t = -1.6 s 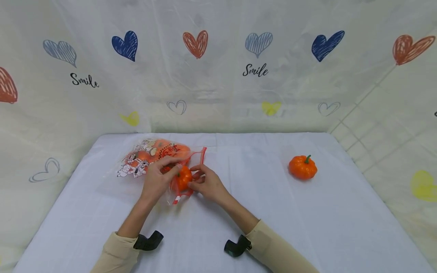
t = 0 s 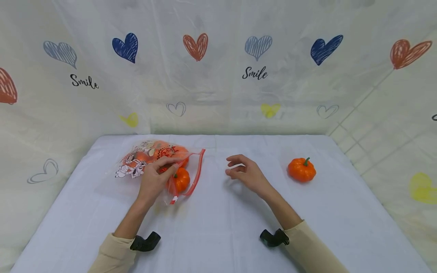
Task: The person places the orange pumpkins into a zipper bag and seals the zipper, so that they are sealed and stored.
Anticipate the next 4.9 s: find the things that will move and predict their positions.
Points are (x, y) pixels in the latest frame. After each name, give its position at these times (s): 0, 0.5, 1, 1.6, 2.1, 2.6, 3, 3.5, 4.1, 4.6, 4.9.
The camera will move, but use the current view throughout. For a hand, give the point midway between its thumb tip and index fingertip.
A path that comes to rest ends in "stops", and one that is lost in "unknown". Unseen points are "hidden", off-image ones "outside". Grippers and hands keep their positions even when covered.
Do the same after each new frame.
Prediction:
small orange pumpkin: (301, 170) (301, 170) (301, 170) (301, 170) (301, 170) (301, 170) (301, 170) (301, 170) (297, 170) (286, 165) (277, 166)
right hand: (232, 167) (248, 162) (268, 157) (285, 154) (300, 155) (315, 154) (318, 157) (312, 163) (308, 167) (297, 164) (288, 164)

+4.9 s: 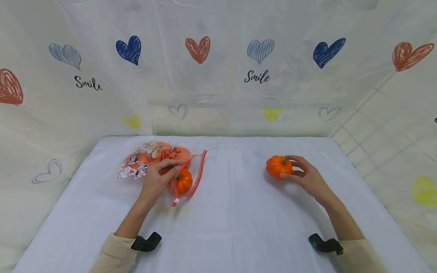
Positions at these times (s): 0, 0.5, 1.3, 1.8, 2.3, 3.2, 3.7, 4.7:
small orange pumpkin: (279, 168) (272, 168) (255, 172) (242, 177) (231, 180) (215, 179) (207, 177) (201, 174)
right hand: (290, 166) (282, 167) (266, 171) (253, 176) (241, 180) (225, 178) (217, 176) (212, 174)

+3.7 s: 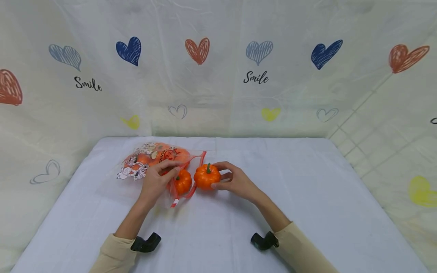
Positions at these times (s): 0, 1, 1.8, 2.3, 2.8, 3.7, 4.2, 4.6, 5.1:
small orange pumpkin: (207, 177) (201, 174) (195, 172) (189, 175) (188, 173) stops
left hand: (186, 167) (187, 166) (186, 165) (185, 165) (188, 166) (187, 167) (186, 174) (180, 184) (173, 200)
right hand: (217, 176) (211, 174) (206, 172) (201, 175) (198, 173) (208, 168) (207, 161) (205, 161) (203, 162)

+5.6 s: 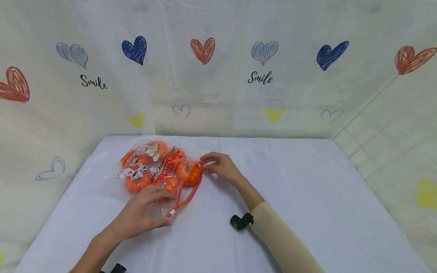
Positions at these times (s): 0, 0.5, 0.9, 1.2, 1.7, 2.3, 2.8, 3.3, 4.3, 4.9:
clear printed zipper bag with red seal: (156, 170) (167, 167) (176, 164) (186, 160) (198, 153) (206, 145) (207, 146) (208, 147) (209, 154) (208, 157)
small orange pumpkin: (167, 185) (174, 182) (181, 180) (187, 174) (194, 158) (198, 145) (194, 146) (194, 149) (201, 155) (198, 161)
small orange pumpkin: (189, 173) (196, 171) (203, 169) (210, 164) (215, 150) (222, 136) (219, 134) (220, 137) (224, 147) (221, 149)
left hand: (179, 211) (177, 203) (176, 194) (176, 181) (170, 156) (170, 131) (169, 126) (170, 128) (178, 133) (179, 137)
right hand: (208, 164) (217, 164) (225, 162) (235, 159) (245, 149) (256, 134) (255, 129) (246, 133) (233, 146) (233, 147)

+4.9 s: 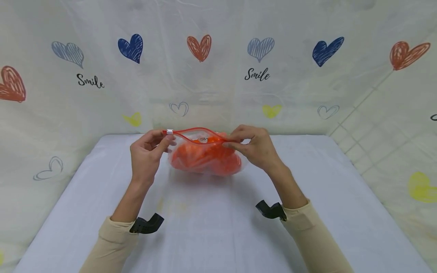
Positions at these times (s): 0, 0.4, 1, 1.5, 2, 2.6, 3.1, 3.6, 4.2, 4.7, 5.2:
small orange pumpkin: (192, 155) (194, 154) (195, 154) (196, 155) (195, 160) (195, 164) stops
left hand: (176, 135) (179, 137) (182, 139) (186, 138) (188, 141) (190, 145) (188, 145) (190, 145) (186, 144) (183, 143) (190, 147)
right hand: (230, 144) (234, 139) (233, 138) (234, 137) (202, 143) (189, 145) (191, 145) (194, 145) (202, 145) (208, 145) (206, 150)

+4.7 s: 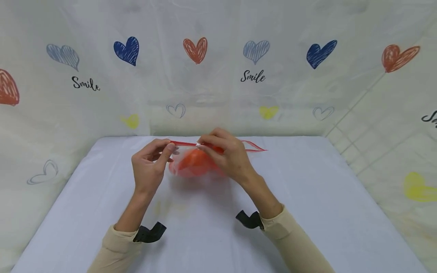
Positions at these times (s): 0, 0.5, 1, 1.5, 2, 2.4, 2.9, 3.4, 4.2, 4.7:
right hand: (204, 147) (202, 152) (203, 152) (208, 151) (217, 150) (225, 150) (232, 149) (240, 148) (259, 145) (264, 145)

